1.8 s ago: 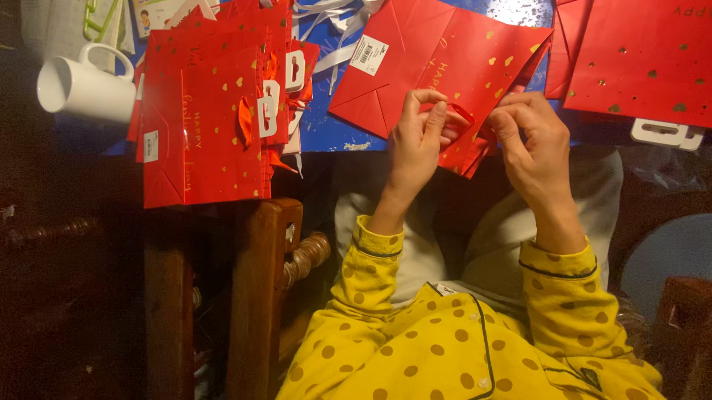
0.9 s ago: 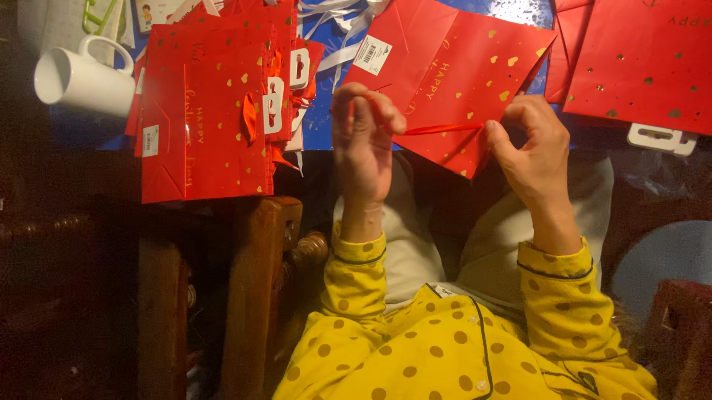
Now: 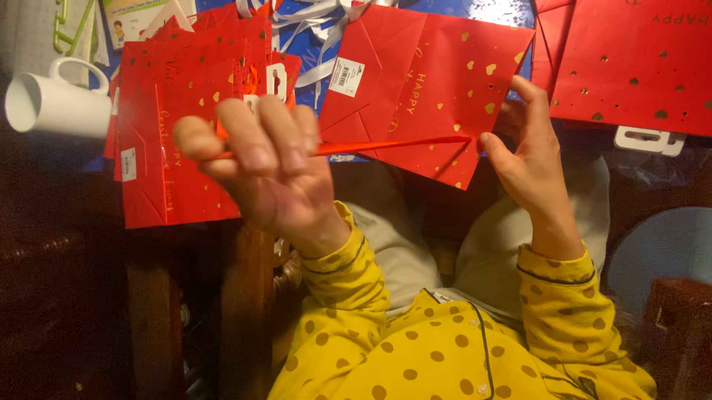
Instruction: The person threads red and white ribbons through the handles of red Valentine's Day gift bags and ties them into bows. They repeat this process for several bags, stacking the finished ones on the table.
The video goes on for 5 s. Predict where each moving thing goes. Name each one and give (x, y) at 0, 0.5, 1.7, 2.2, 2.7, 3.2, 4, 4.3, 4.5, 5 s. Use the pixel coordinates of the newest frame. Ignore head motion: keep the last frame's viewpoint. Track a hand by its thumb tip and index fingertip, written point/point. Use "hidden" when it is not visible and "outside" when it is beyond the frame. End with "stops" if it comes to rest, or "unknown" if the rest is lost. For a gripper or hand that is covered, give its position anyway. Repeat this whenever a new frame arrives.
small red gift bag: (428, 91) (424, 87) (428, 103) (428, 103) (428, 101) (423, 98) (424, 76) (406, 77) (418, 81) (298, 84)
red ribbon: (345, 148) (378, 111) (423, 82) (461, 83) (558, 114) (608, 109) (488, 109) (506, 106) (484, 103) (339, 104)
left hand: (230, 164)/(222, 143) (466, 96)/(466, 85) (388, 84)/(397, 67) (382, 77)/(403, 57) (447, 100)/(453, 75) (501, 138)/(487, 89) (462, 149)/(463, 118) (472, 141)/(475, 108) (477, 161)/(476, 129) (357, 154)/(334, 130)
right hand: (486, 135)/(511, 80) (483, 135)/(509, 74) (499, 95)/(496, 94) (559, 88)/(558, 89) (700, 152)/(664, 124) outside (474, 154)/(473, 133) (514, 158)/(528, 108) (489, 178)/(478, 132) (432, 204)/(446, 146)

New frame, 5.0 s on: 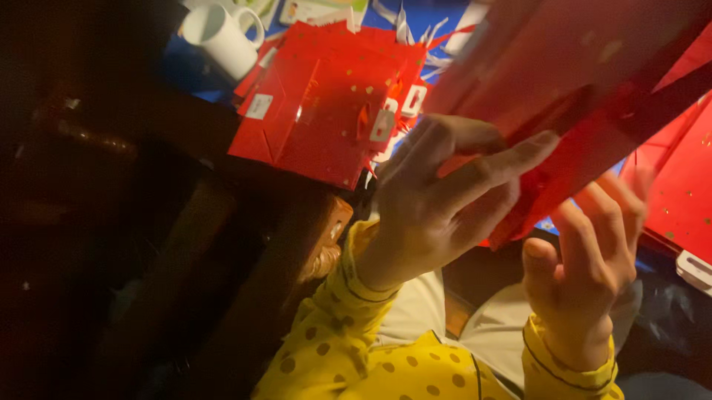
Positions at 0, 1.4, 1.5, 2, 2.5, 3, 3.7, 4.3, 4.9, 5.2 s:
small red gift bag: (567, 94) (336, 82) (333, 80) (334, 93) stops
red ribbon: (545, 124) (367, 89) (372, 96) (364, 116) stops
red ribbon: (451, 37) (451, 37) (451, 37) (451, 37) (606, 45) (559, 149) (694, 282) hidden hidden hidden
large red Valentine's Day gift bag: (685, 183) (685, 183) (685, 183) (685, 183) (685, 183) (685, 183) outside (637, 161) (622, 164) (631, 159)
stack of flat red gift bags: (662, 144) (662, 144) (662, 144) (662, 144) (662, 144) (662, 144) (662, 119) (499, 124) (474, 110) (474, 110)
left hand: (503, 171)/(535, 139) (361, 114)/(369, 89) (363, 115)/(368, 92) (497, 32)/outside (530, 83)/(530, 73) (519, 199)/(519, 196) (628, 260)/(690, 210) (502, 264)/(542, 214) (515, 276)/(512, 234) (524, 251)/(516, 235)
right hand: (531, 239)/(557, 201) (378, 154)/(385, 141) (401, 151)/(402, 131) (490, 158)/(499, 142) (516, 148)/(512, 137) (555, 177)/(540, 174) outside (643, 223)/(630, 226) (598, 273)/(604, 259) (593, 281)/(603, 276)

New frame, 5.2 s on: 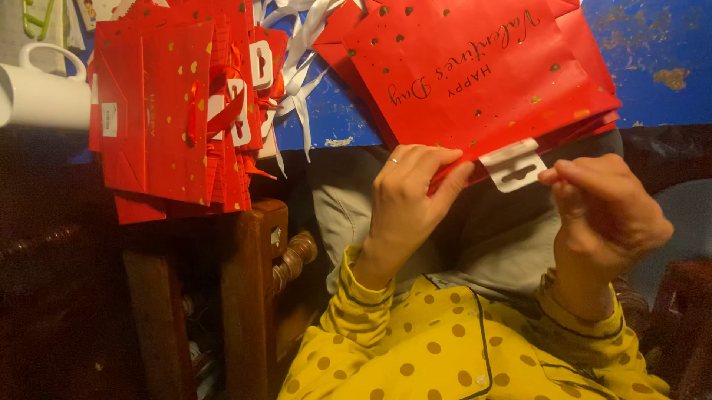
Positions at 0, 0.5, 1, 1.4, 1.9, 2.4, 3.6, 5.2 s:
red ribbon: hidden (455, 185) (446, 158) (438, 135) (428, 133) (344, 164) (392, 102) (618, 104)
large red Valentine's Day gift bag: (478, 67) (458, 62) (454, 73) (461, 76) (460, 75) (461, 71) (450, 67) (449, 62)
left hand: (470, 167)/(456, 153) (455, 148)/(454, 146) (461, 149)/(463, 137) (403, 122)/(405, 115) (369, 121)/(375, 112) (215, 176)/(231, 150) (491, 120)/(501, 104) (494, 163)/(469, 83)
right hand: (551, 171)/(559, 161) (480, 167)/(492, 167) (480, 170)/(490, 144) (491, 166)/(489, 147) (495, 153)/(494, 145) (486, 156)/(512, 119) (523, 126)/(522, 113) outside

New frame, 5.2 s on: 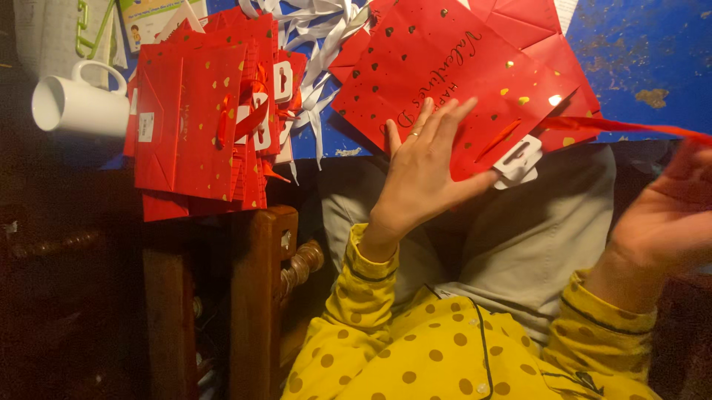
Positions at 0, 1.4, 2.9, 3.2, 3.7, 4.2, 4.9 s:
large red Valentine's Day gift bag: (451, 83) (560, 40) hidden hidden hidden hidden hidden
red gift bag with gold hearts: hidden (432, 92) (432, 92) (487, 72) (486, 73) (488, 81) (487, 86)
white ribbon: hidden hidden (492, 192) (556, 216) (506, 169) (489, 157) (466, 141)
left hand: (494, 176)/(469, 102) (538, 199)/(539, 187) (476, 202)/(476, 185) (450, 179)/(445, 163) (466, 141)/(468, 131) (474, 158)/(473, 132) (438, 127)/(441, 122)
right hand: outside (569, 159)/(613, 121) (595, 163)/(573, 172) (672, 178)/(650, 172) (521, 178)/(527, 172) (503, 166)/(515, 166) (514, 161)/(513, 170)

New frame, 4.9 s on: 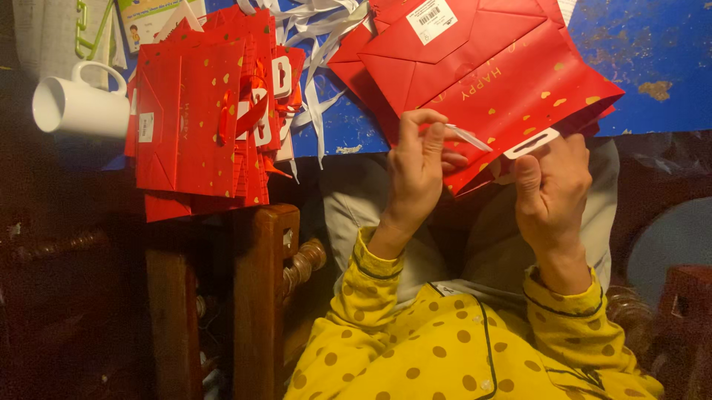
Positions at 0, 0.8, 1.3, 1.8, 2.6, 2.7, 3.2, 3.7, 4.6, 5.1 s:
red gift bag with gold hearts: (487, 80) (493, 84) (494, 86) (493, 82) (485, 75) (482, 76) (469, 79) (466, 88) (472, 86) (476, 90)
white ribbon: (467, 137) (438, 130) (402, 158) (500, 168) (423, 153) (424, 157) (422, 158) (463, 151) (520, 136) (507, 111)
left hand: (439, 123)/(441, 118) (459, 149)/(427, 74) (338, 136)/(347, 127) (522, 125)/(522, 109) (522, 133)/(536, 109) (526, 134)/(538, 114) (534, 138)/(532, 124) (483, 131)/(481, 111) (483, 152)/(495, 119) (484, 103)/(470, 76)
right hand: (516, 155)/(514, 165) (516, 161)/(521, 151) (528, 165)/(577, 127) (524, 162)/(571, 128) (511, 162)/(545, 142) (510, 164)/(541, 142) (558, 164)/(532, 147) (540, 139)/(541, 146) (640, 141)/(624, 143) (692, 160)/(675, 158)

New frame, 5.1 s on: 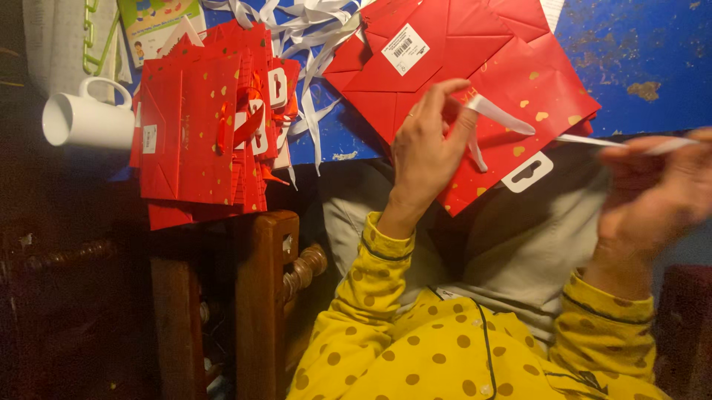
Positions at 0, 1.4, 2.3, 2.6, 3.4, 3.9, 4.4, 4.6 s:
red gift bag with gold hearts: (469, 94) (474, 72) (206, 112) (191, 139) stops
white ribbon: (501, 114) (468, 94) (252, 119) (210, 135) stops
white ribbon: hidden hidden hidden hidden (370, 120) (412, 168) (566, 198) (517, 169)
left hand: (477, 107)/(462, 81) (441, 148)/(439, 128) (336, 219)/(321, 222) (360, 183)/(351, 178) (387, 186)/(384, 178) (459, 206)/(437, 197) (479, 163)/(469, 142) (464, 142)/(463, 136)
right hand: (689, 158)/(672, 156) (534, 190)/(556, 156) (318, 117)/(317, 73) (358, 152)/(352, 118) (407, 196)/(393, 171) (499, 237)/(504, 234) (579, 199)/(574, 207) (520, 170)/(530, 174)

